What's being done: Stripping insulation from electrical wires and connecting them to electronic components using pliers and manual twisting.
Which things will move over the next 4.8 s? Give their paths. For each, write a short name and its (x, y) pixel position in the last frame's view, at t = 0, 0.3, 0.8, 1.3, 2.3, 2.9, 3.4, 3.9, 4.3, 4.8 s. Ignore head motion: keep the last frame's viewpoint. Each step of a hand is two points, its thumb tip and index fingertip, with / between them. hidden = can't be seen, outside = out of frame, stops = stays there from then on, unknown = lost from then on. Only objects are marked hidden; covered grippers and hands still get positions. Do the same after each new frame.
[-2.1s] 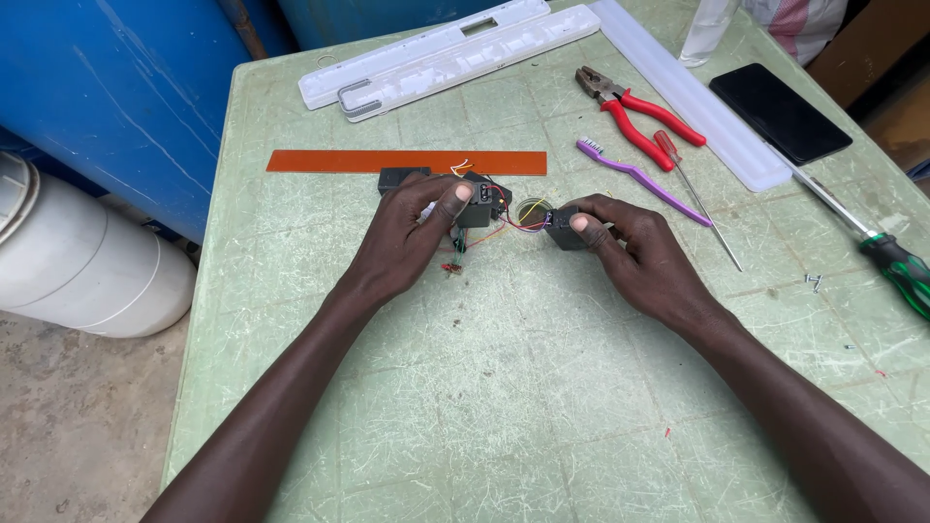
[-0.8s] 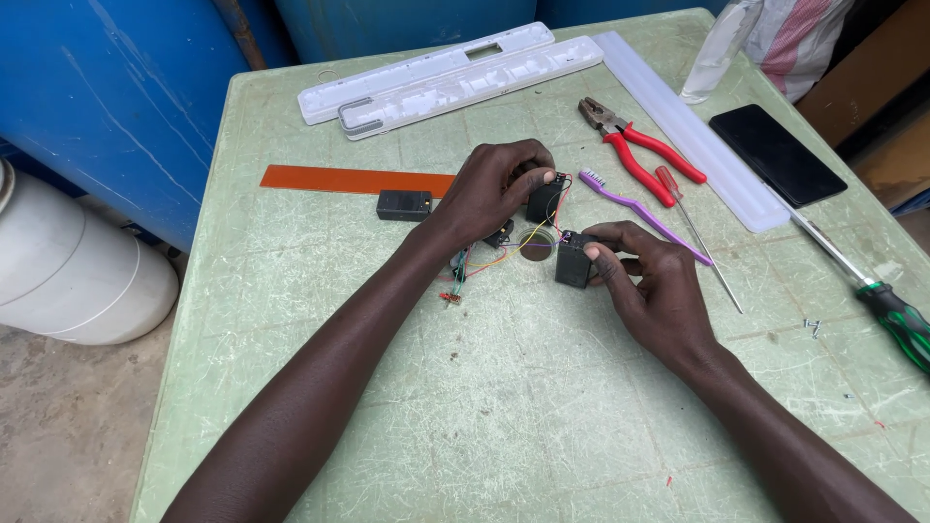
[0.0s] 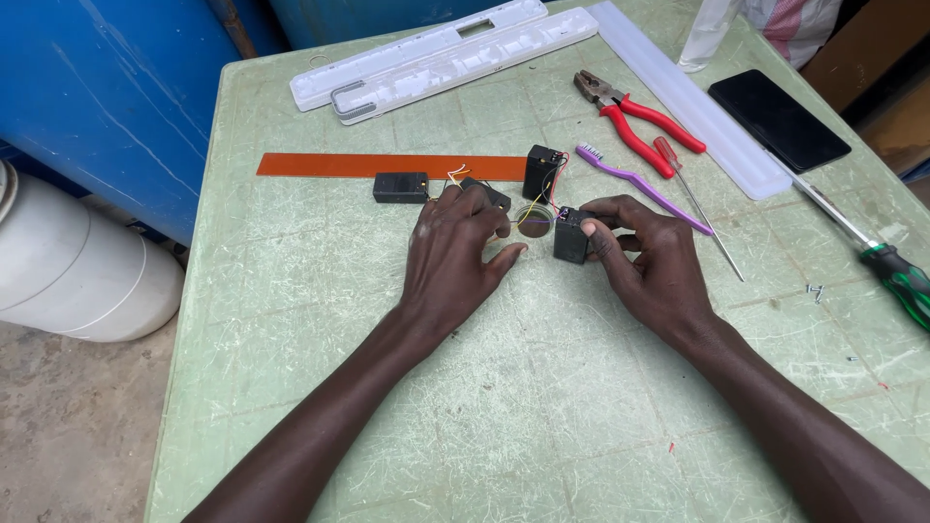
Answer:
thin yellow wire: (529, 212) (529, 212) (533, 215) (531, 215) (539, 233) (534, 241) (532, 230) stops
left hand: (519, 246)/(506, 236) (523, 237)/(506, 233) (528, 233)/(507, 236) (504, 232)/(506, 238) (522, 237)/(538, 222) (524, 245)/(539, 214) (513, 237)/(533, 220) (512, 233)/(535, 215) (504, 228)/(528, 212) (522, 223)/(539, 209)
right hand: (590, 221)/(579, 211) (591, 224)/(580, 214) (590, 225)/(579, 213) (591, 226)/(582, 214) (586, 228)/(578, 218) (577, 233)/(573, 216) stops

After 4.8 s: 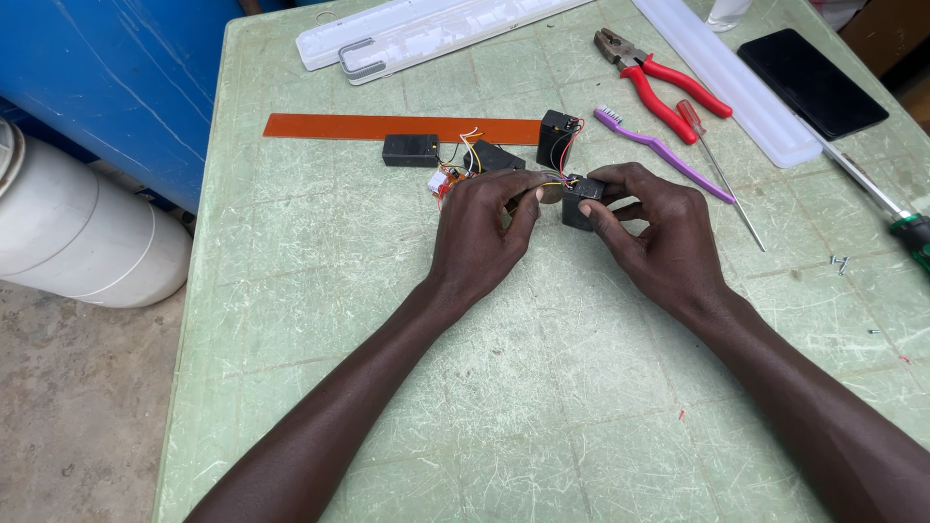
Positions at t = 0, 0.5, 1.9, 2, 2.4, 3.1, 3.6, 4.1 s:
thin yellow wire: (546, 185) (550, 190) (557, 192) (559, 189) (568, 187) stops
left hand: (536, 185)/(554, 172) (545, 189)/(561, 178) (576, 196)/(579, 186) (579, 196)/(582, 182) (598, 213)/(581, 179) (595, 216)/(584, 180) (588, 216)/(570, 186) (581, 217)/(566, 197)
right hand: (589, 202)/(588, 178) (587, 201)/(586, 176) (592, 190)/(587, 192) (596, 190)/(591, 194) (598, 185)/(594, 190) (600, 186)/(600, 193) (602, 193)/(602, 192) (602, 194)/(602, 193)

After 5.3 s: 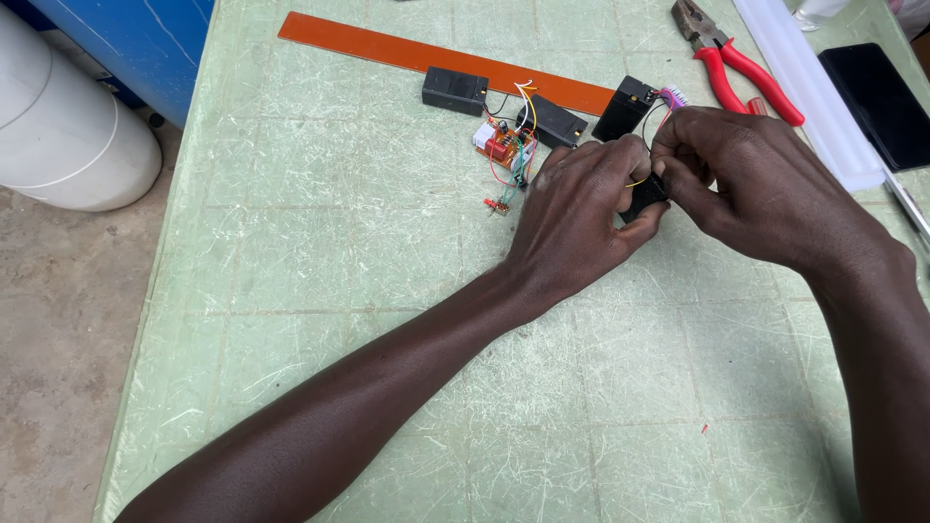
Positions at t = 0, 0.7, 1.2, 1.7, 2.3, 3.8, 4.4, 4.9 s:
black rectangular battery: (641, 196) (660, 190) (658, 193) (651, 193) (660, 189) (666, 184) (655, 186) (649, 187)
left hand: (654, 206)/(638, 185) (671, 206)/(644, 184) (669, 206)/(641, 185) (664, 205)/(642, 183) (661, 207)/(651, 181) (675, 193)/(646, 184) (669, 198)/(655, 157) (661, 199)/(664, 158)
right hand: (661, 166)/(668, 175) (689, 171)/(685, 171) (684, 170)/(661, 166) (662, 163)/(663, 169) (694, 160)/(686, 151) (677, 154)/(672, 164) (678, 151)/(678, 155) (672, 148)/(675, 152)

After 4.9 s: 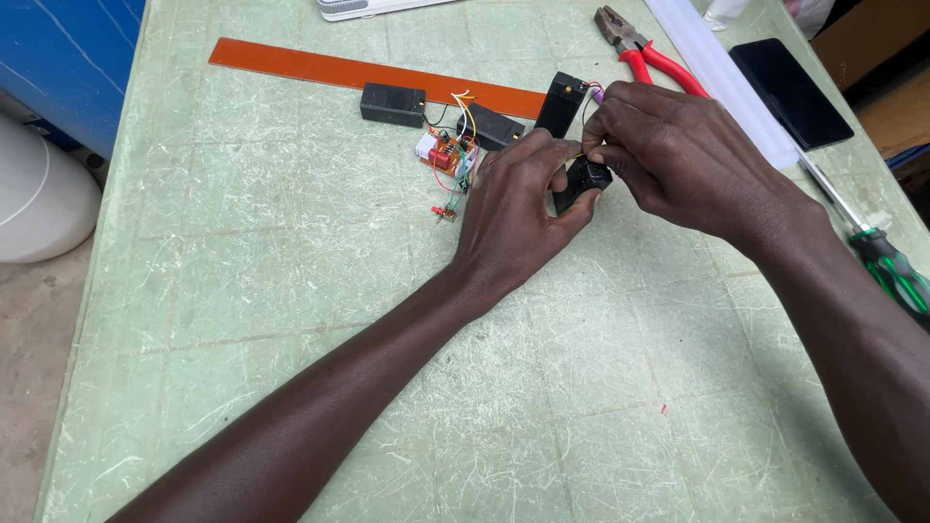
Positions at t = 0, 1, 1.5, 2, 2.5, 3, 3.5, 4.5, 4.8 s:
black rectangular battery: (581, 183) (584, 180) (591, 182) (593, 185) (593, 182) (591, 185) (595, 191) (595, 190) (602, 184)
left hand: (593, 193)/(591, 154) (589, 198)/(594, 163) (570, 171)/(571, 185) (569, 175)/(583, 171) (571, 175)/(568, 181) (567, 180)/(577, 150) (570, 168)/(591, 150) (575, 164)/(582, 161) (572, 171)/(573, 172)
right hand: (596, 144)/(600, 148) (615, 140)/(603, 153) (620, 143)/(602, 154) (625, 148)/(604, 152) (628, 146)/(615, 127) (593, 196)/(604, 178) (601, 205)/(608, 176) (599, 210)/(611, 183) (590, 207)/(610, 175)

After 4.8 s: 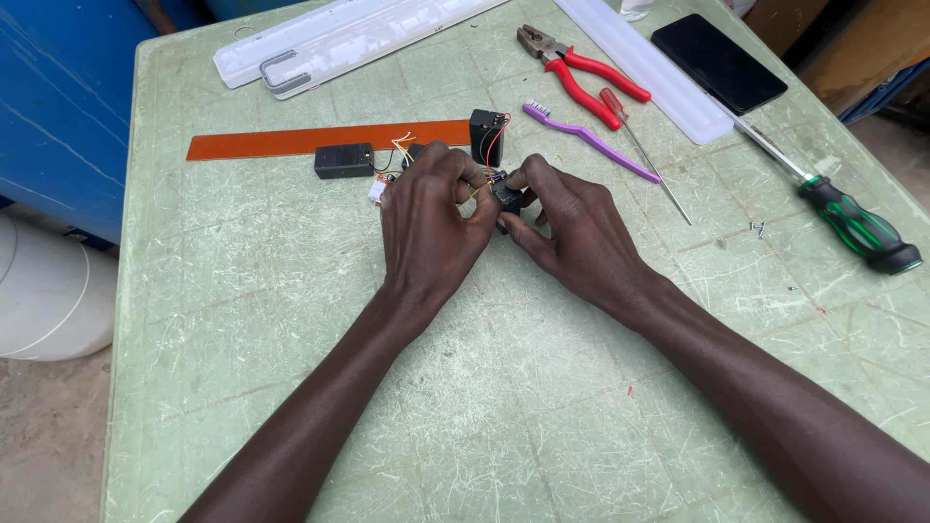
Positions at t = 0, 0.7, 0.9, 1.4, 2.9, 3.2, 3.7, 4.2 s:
black rectangular battery: (509, 198) (505, 202) (506, 201) (507, 201) (513, 202) (511, 203) (497, 213) (499, 213)
right hand: (504, 219)/(512, 188) (500, 216)/(515, 185) (501, 208)/(510, 180) (490, 198)/(507, 185) (502, 191)/(510, 198) (500, 189)/(509, 197) (494, 197)/(495, 187) (491, 196)/(497, 193)

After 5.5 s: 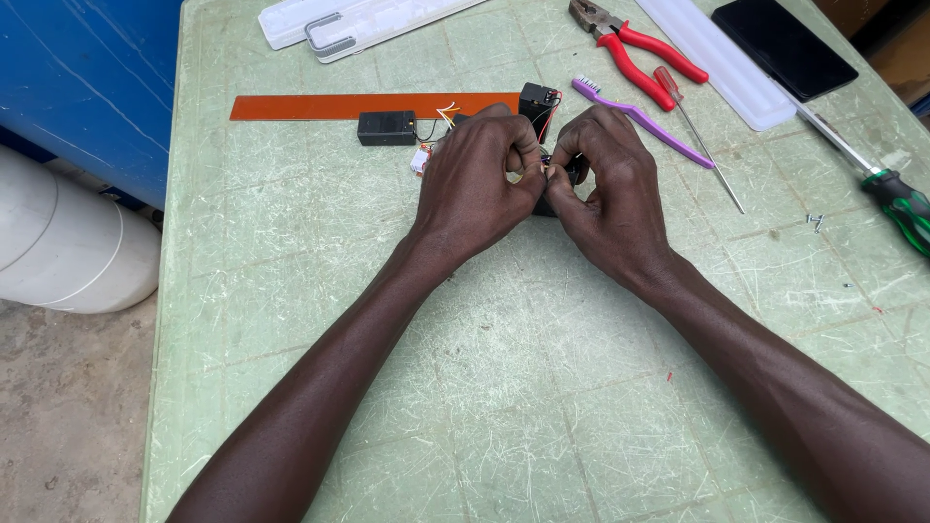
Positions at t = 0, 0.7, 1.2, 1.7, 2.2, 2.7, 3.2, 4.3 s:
thin yellow wire: (545, 170) (529, 173) (533, 171) (528, 178) (524, 180) (527, 173) (525, 178) (545, 173)
left hand: (533, 168)/(533, 177) (539, 193)/(531, 187) (548, 193)/(543, 158) (540, 177)/(543, 165) (531, 181)/(532, 183) (532, 179)/(535, 176) (535, 177)/(537, 177) (534, 159)/(544, 184)
right hand: (552, 170)/(561, 172) (562, 172)/(558, 171) (544, 169)/(549, 166) (547, 168)/(549, 171) (547, 169)/(546, 172) (541, 162)/(542, 168) (571, 141)/(556, 133) (567, 197)/(567, 163)

